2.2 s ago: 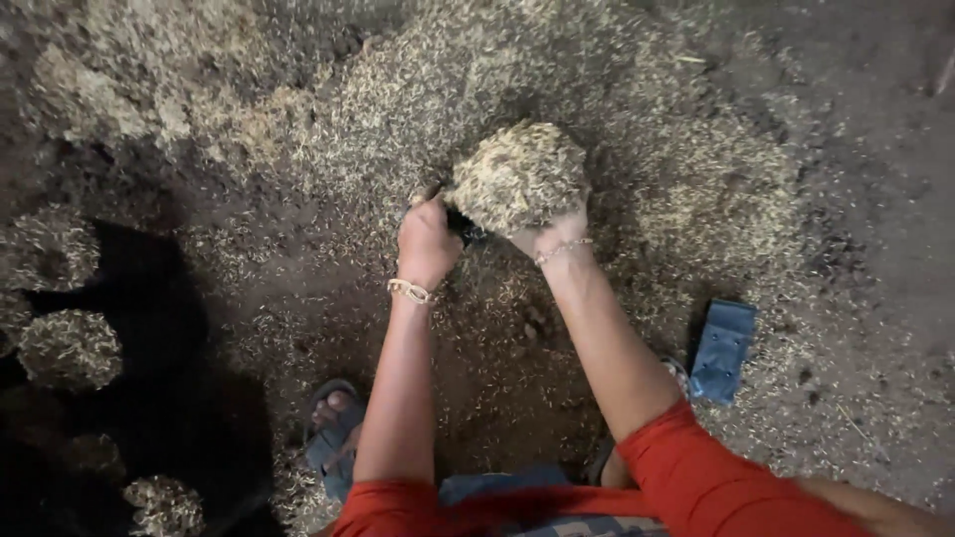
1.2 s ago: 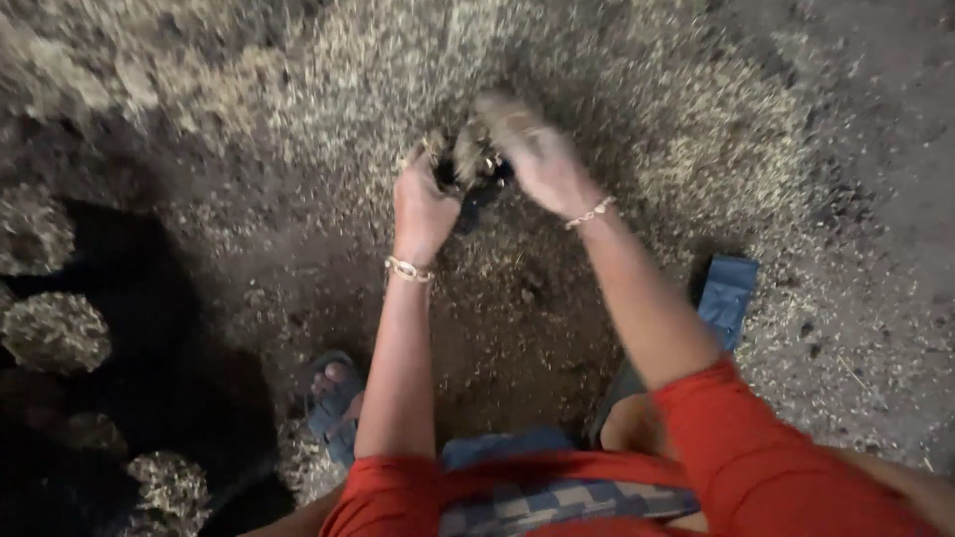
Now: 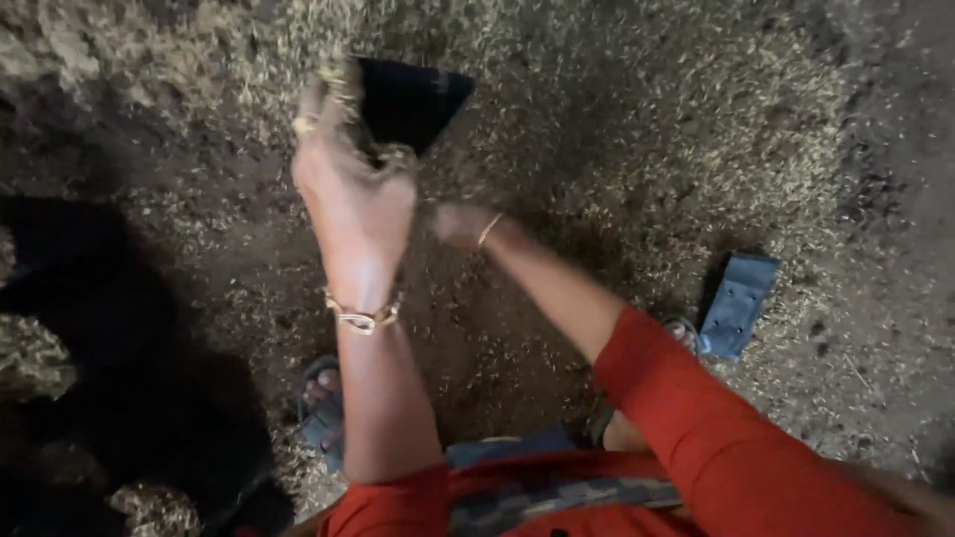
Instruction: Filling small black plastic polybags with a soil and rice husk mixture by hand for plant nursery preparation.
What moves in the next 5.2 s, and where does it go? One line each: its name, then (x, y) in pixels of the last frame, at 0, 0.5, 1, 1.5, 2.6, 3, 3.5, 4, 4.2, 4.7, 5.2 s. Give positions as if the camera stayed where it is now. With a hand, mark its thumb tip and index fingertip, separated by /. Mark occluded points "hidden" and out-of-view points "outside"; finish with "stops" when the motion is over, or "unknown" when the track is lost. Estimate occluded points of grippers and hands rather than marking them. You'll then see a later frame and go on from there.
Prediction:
black polybag with soil and husk mix: (403, 107) (487, 201) (510, 198) (524, 200) (551, 211) (497, 236) (524, 200) (501, 207) (486, 204) (511, 207) (511, 207)
left hand: (399, 153)/(362, 80) (453, 223)/(456, 167) (479, 209)/(476, 157) (514, 217)/(498, 140) (540, 192)/(518, 186) (470, 230)/(459, 214) (498, 205)/(510, 159) (488, 213)/(482, 197) (499, 216)/(490, 190) (493, 170)/(447, 134) (509, 119)/(502, 97)
right hand: (442, 231)/(446, 237) outside (598, 156)/(631, 99) (576, 90)/(541, 114) (665, 168)/(635, 195) (574, 148)/(568, 162) (561, 147)/(567, 136) (492, 183)/(500, 159) (504, 197)/(497, 181) (606, 48)/outside (570, 136)/(576, 105)

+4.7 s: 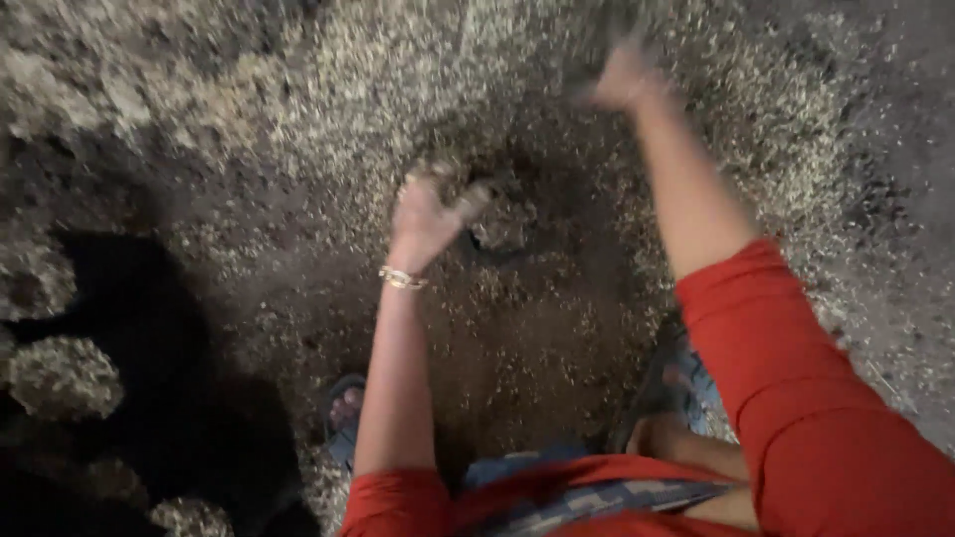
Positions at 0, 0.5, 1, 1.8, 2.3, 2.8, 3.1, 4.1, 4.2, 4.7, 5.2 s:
black polybag with soil and husk mix: (500, 224) (500, 224) (486, 196) (472, 191) (475, 199) (476, 212) (480, 218) (484, 215) (484, 215) (476, 201) (473, 215)
left hand: (486, 196)/(447, 172) (496, 153)/(489, 138) (461, 191)/(465, 186) (434, 191)/(425, 202) (446, 214)/(427, 205) (446, 219)/(433, 227) (448, 226)/(438, 236) (451, 210)/(441, 206) (452, 208)/(439, 207) (452, 210)/(447, 177) (443, 221)/(451, 185)
right hand: (576, 104)/(618, 14) (552, 172)/(556, 149) (490, 163)/(486, 141) (501, 181)/(521, 188) (502, 194)/(526, 196) (508, 199)/(522, 203) (512, 210)/(525, 208) (503, 168)/(515, 136) (501, 180)/(509, 140) (497, 149)/(493, 126) (477, 207)/(460, 187)

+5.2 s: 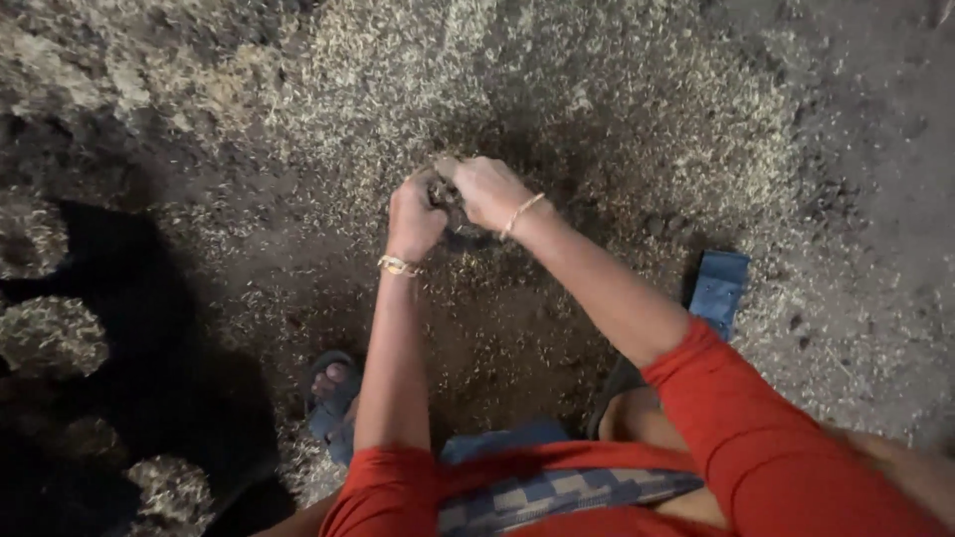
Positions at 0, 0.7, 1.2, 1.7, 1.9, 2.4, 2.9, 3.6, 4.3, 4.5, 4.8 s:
black polybag with soil and husk mix: (463, 206) (468, 199) (463, 196) (477, 200) (489, 199) (477, 197) (465, 193) (457, 178) (114, 234) (125, 231) (192, 285)
left hand: (433, 213)/(441, 179) (446, 194)/(445, 176) (433, 189)/(429, 182) (425, 168)/(440, 185) (484, 203)/(453, 177) (443, 191)/(439, 180) (415, 168)/(382, 168) (447, 176)/(431, 191) (117, 229)/(129, 229) (116, 246)/(132, 243) (168, 243)/(201, 258)
right hand: (467, 200)/(450, 180) (520, 158)/(523, 139) (459, 186)/(457, 143) (552, 137)/(557, 106) (602, 176)/(645, 134) (507, 170)/(496, 113) (487, 148)/(470, 148) (514, 196)/(543, 168) (516, 200)/(548, 195) (521, 192)/(549, 202) (538, 187)/(565, 186)

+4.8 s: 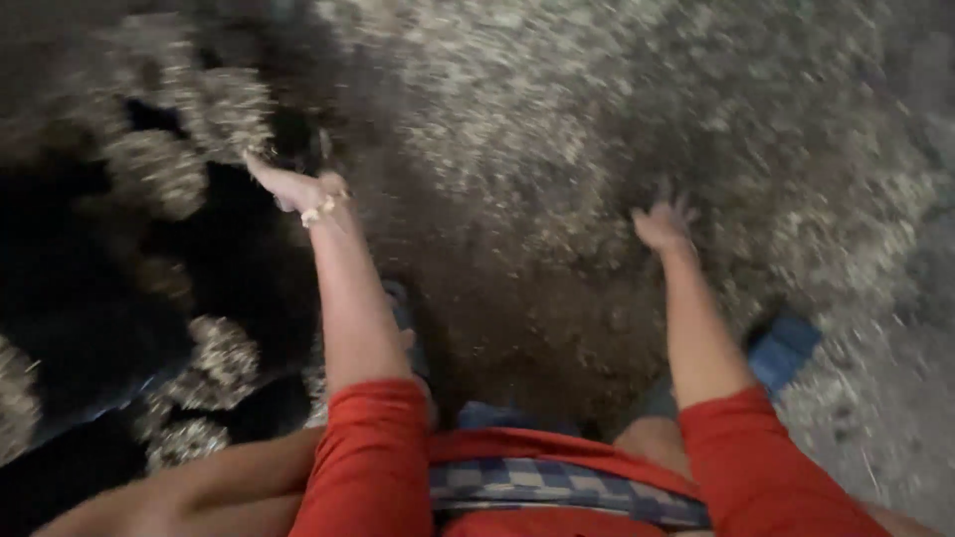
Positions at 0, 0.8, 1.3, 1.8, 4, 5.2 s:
left hand: (266, 146)/(285, 169) (479, 166)/(455, 147) (542, 178)/(524, 176) (512, 130)/(490, 114) (462, 171)/(437, 154) unknown
right hand: (630, 204)/(653, 211) (931, 320)/(888, 312) (762, 165)/(728, 170) outside (826, 245)/(828, 250) (720, 111)/(722, 110)

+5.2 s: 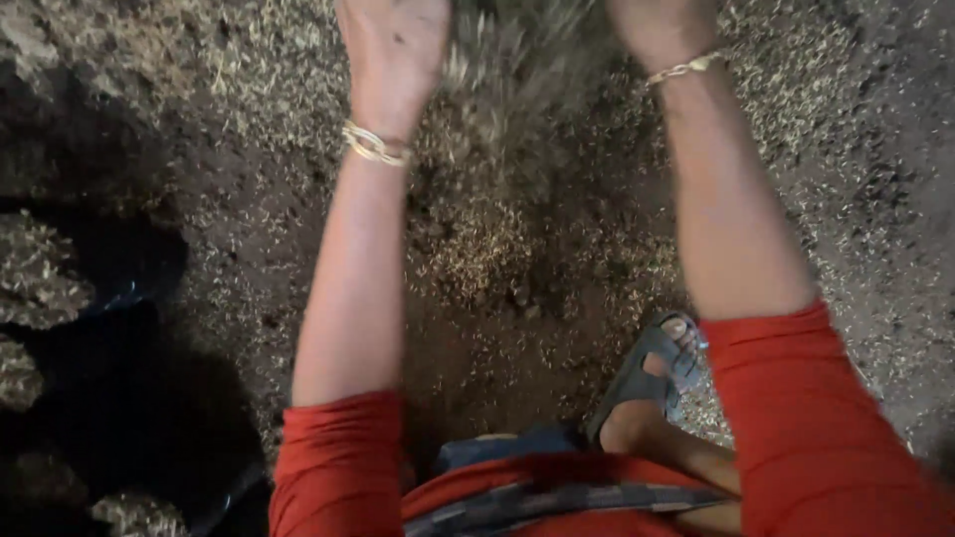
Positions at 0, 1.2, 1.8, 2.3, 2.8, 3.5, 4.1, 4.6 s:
stack of flat black polybags: (816, 278) (816, 278) (816, 278) (816, 278) (775, 239) (719, 311) (517, 162) (697, 235)
right hand: (606, 28)/(609, 26) outside (530, 176)/(519, 149) (636, 93)/(635, 119) (739, 244)/(775, 250) (724, 164)/(657, 160) (662, 133)/(631, 156) (679, 112)/(674, 105)

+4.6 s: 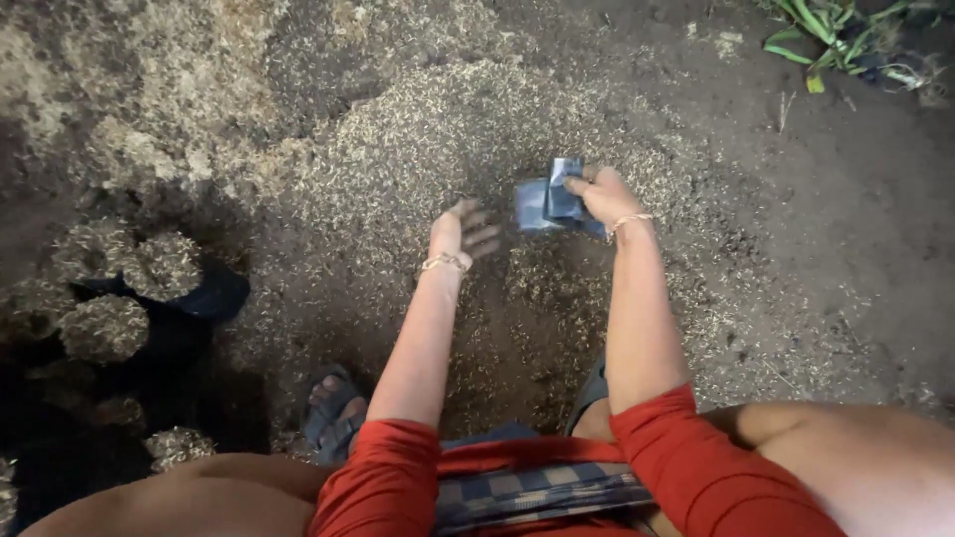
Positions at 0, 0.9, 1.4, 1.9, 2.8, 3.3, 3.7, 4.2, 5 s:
stack of flat black polybags: (555, 201) (528, 221) (506, 216) (487, 219) (723, 196) (655, 290) stops
single empty black polybag: hidden hidden hidden hidden (617, 243) (565, 215) (511, 219) (480, 233) (486, 263)
left hand: (461, 204)/(467, 209) (499, 215)/(501, 207) (469, 177)/(499, 197) (470, 193)/(489, 203) (601, 255)/(592, 244) (532, 252)/(535, 245) (464, 218)/(464, 222) (477, 232)/(461, 234) (457, 256)/(455, 235)
right hand: (566, 185)/(566, 185) (580, 210)/(578, 200) (501, 223)/(513, 216) (493, 232)/(493, 225) (716, 191)/(730, 177) (602, 169)/(600, 163) (548, 197)/(558, 199) (475, 226)/(477, 228) (501, 270)/(502, 262)

